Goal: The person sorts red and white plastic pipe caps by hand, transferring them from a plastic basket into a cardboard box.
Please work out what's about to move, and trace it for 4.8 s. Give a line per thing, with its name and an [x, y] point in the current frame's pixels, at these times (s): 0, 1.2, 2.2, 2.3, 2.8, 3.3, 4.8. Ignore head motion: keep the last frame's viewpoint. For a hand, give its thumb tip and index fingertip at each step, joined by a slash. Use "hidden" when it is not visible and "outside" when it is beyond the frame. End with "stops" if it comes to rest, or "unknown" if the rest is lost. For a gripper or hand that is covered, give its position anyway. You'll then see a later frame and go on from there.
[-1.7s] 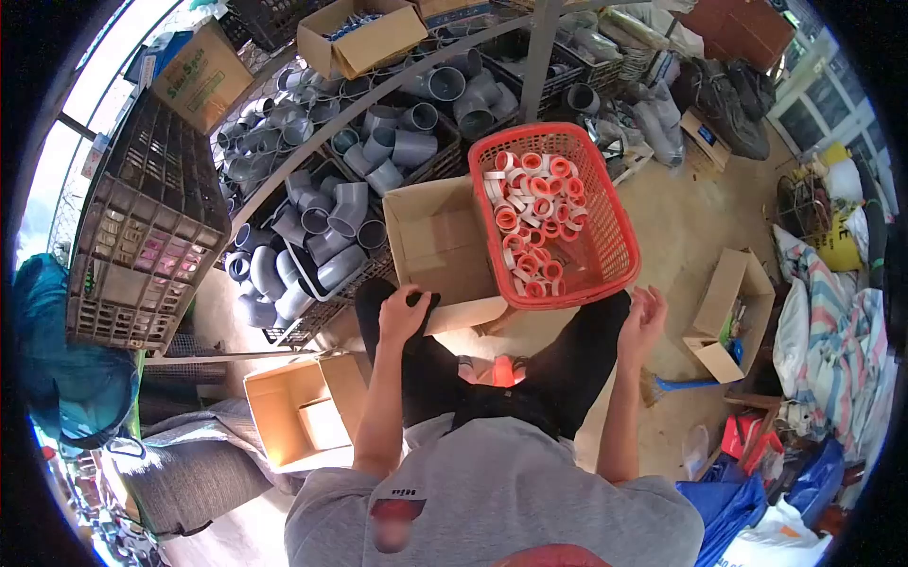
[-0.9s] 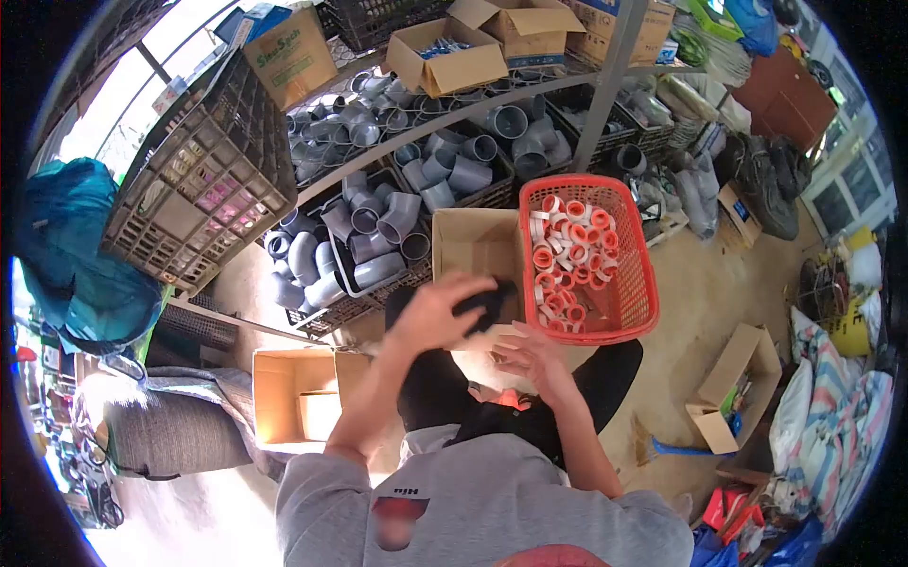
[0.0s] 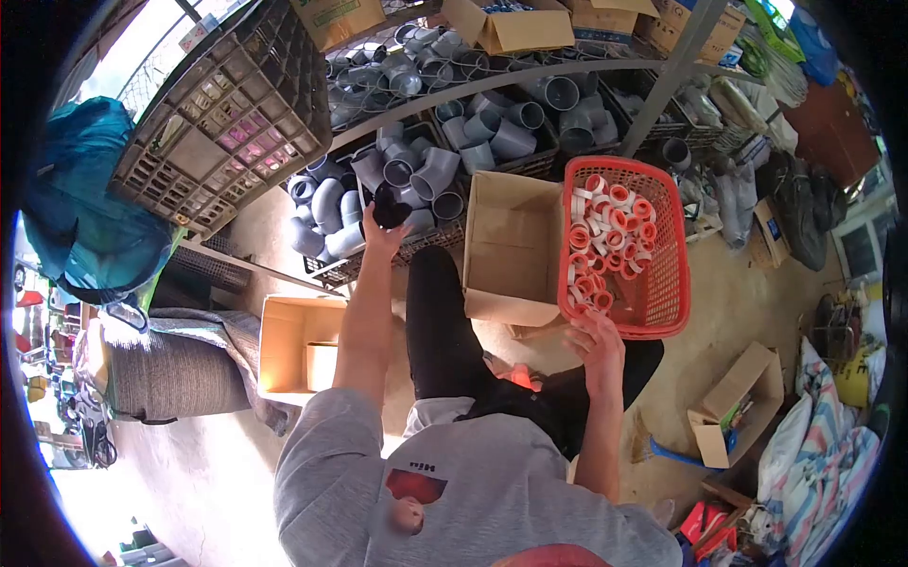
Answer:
red and white ring cap: hidden [585, 259] [479, 301] [475, 308] [483, 306] stops
left hand: [375, 204]/[387, 203] [477, 262]/[472, 241] [478, 292]/[480, 293] [480, 294]/[483, 294] [512, 261]/[523, 253] [530, 264]/[538, 261] [502, 284]/[505, 275]
right hand: [602, 324]/[589, 312] [574, 266]/[579, 265] [511, 343]/[512, 313] [508, 346]/[510, 315] [599, 270]/[598, 264] [582, 289]/[585, 281] [600, 269]/[609, 261]

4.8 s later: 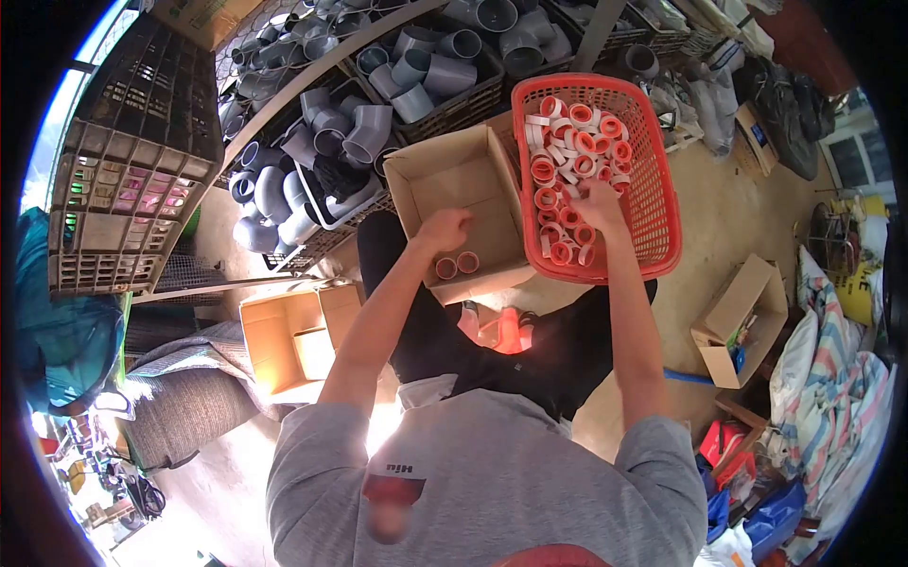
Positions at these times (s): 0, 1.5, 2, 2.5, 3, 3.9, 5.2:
red and white ring cap: [575, 193] [490, 255] stops
red and white ring cap: hidden hidden [518, 210] [509, 242] stops
left hand: [464, 238]/[466, 226] [491, 231]/[490, 216] [507, 207]/[513, 193] [501, 232]/[502, 225] [492, 207]/[496, 197] [445, 237]/[446, 230] [473, 187]/[480, 187]
right hand: [571, 206]/[580, 194] [549, 240]/[550, 237] [535, 213]/[536, 195] [555, 239]/[565, 235] [565, 232]/[568, 216] [537, 182]/[535, 202] [510, 223]/[504, 209]

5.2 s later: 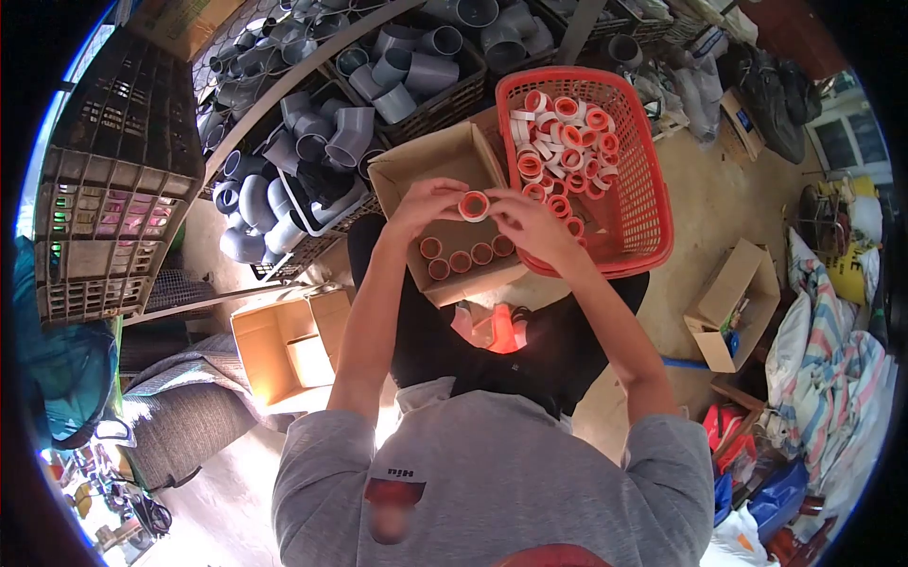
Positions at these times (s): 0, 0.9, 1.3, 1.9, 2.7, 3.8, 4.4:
red and white ring cap: [474, 206] [451, 241] stops
red and white ring cap: hidden hidden hidden [564, 194] [472, 223] [473, 232] [473, 232]
red and white ring cap: hidden hidden hidden [558, 217] [522, 289] [491, 212] [495, 223]
left hand: [461, 188]/[468, 186] [452, 236]/[462, 231] [450, 239]/[459, 229] [464, 198]/[471, 187] [466, 219]/[474, 209] [479, 206]/[482, 194] [485, 218]/[484, 196]
right hand: [500, 223]/[494, 210] [575, 256]/[569, 237] [562, 252]/[560, 232] [565, 220]/[573, 199] [528, 299]/[532, 275] [575, 278]/[582, 255] [559, 241]/[562, 222]

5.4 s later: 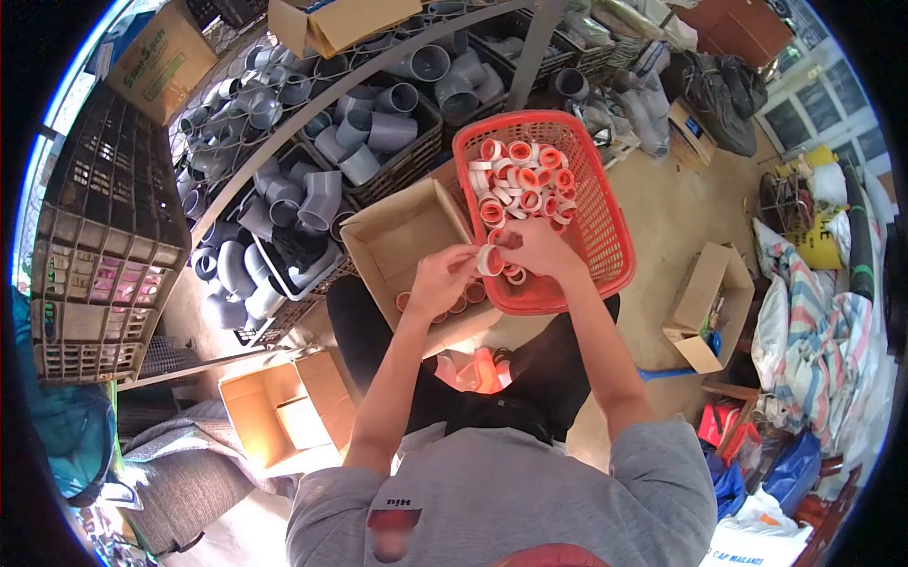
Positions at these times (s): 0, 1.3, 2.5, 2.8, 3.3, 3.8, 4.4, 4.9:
red and white ring cap: [491, 261] hidden [396, 282] stops
red and white ring cap: hidden hidden hidden hidden [511, 220] [450, 231] [432, 258] [436, 259]
left hand: [476, 263]/[477, 249] [401, 270]/[399, 263] [412, 256]/[416, 248] [414, 269]/[415, 262] [415, 235]/[414, 225] [461, 243]/[446, 216] [433, 264]/[433, 249] [437, 267]/[438, 253]
right hand: [501, 253]/[505, 247] [523, 235]/[526, 225] [515, 233]/[519, 221] [498, 242]/[510, 231] [514, 218]/[510, 212] [488, 230]/[479, 212] [510, 262]/[522, 253] [511, 241]/[519, 229]

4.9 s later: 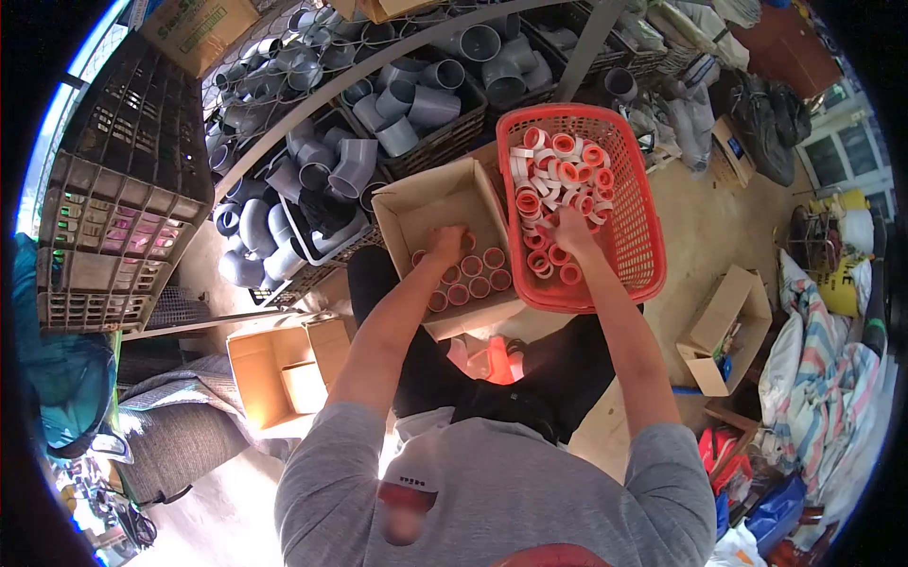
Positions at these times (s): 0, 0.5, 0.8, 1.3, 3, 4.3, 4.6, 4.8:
red and white ring cap: hidden [528, 226] [512, 226] [483, 236] stops
red and white ring cap: hidden hidden hidden hidden [456, 216] [476, 214] stops
left hand: [465, 250]/[468, 235] [471, 210]/[478, 205] [501, 226]/[503, 213] [474, 233]/[476, 223] [471, 220]/[458, 211] [464, 223]/[465, 213] [462, 224]/[464, 215] [510, 240]/[513, 217]
right hand: [544, 233]/[553, 223] [546, 241]/[546, 227] [539, 238]/[537, 219] [565, 255]/[563, 243] unknown

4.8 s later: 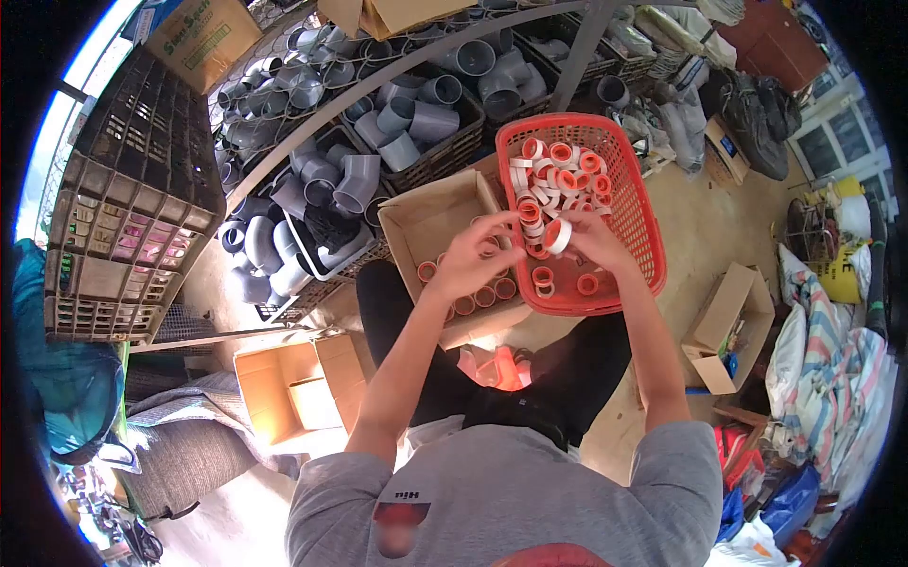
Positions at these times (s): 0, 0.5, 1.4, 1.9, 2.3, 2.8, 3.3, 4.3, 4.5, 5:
red and white ring cap: [556, 235] [464, 234] stops
red and white ring cap: hidden hidden [570, 211] [491, 222] [441, 234] [441, 238] [440, 242] [440, 242] [440, 242] hidden
red and white ring cap: hidden hidden hidden hidden hidden [540, 269] [500, 246] hidden hidden hidden
left hand: [515, 245]/[517, 223] [478, 241]/[466, 223] [461, 221]/[457, 209] [496, 237]/[493, 204] [450, 239]/[437, 227] [449, 231]/[435, 216] [510, 266]/[508, 225] [423, 249]/[425, 243] [430, 241]/[430, 232] [474, 221]/[467, 209]
right hand: [557, 235]/[549, 228] [586, 257]/[579, 250] [571, 218]/[570, 207] [531, 232]/[525, 217] [549, 278]/[548, 268] [544, 259]/[545, 252] [524, 248]/[511, 248] [588, 268]/[592, 265] stops

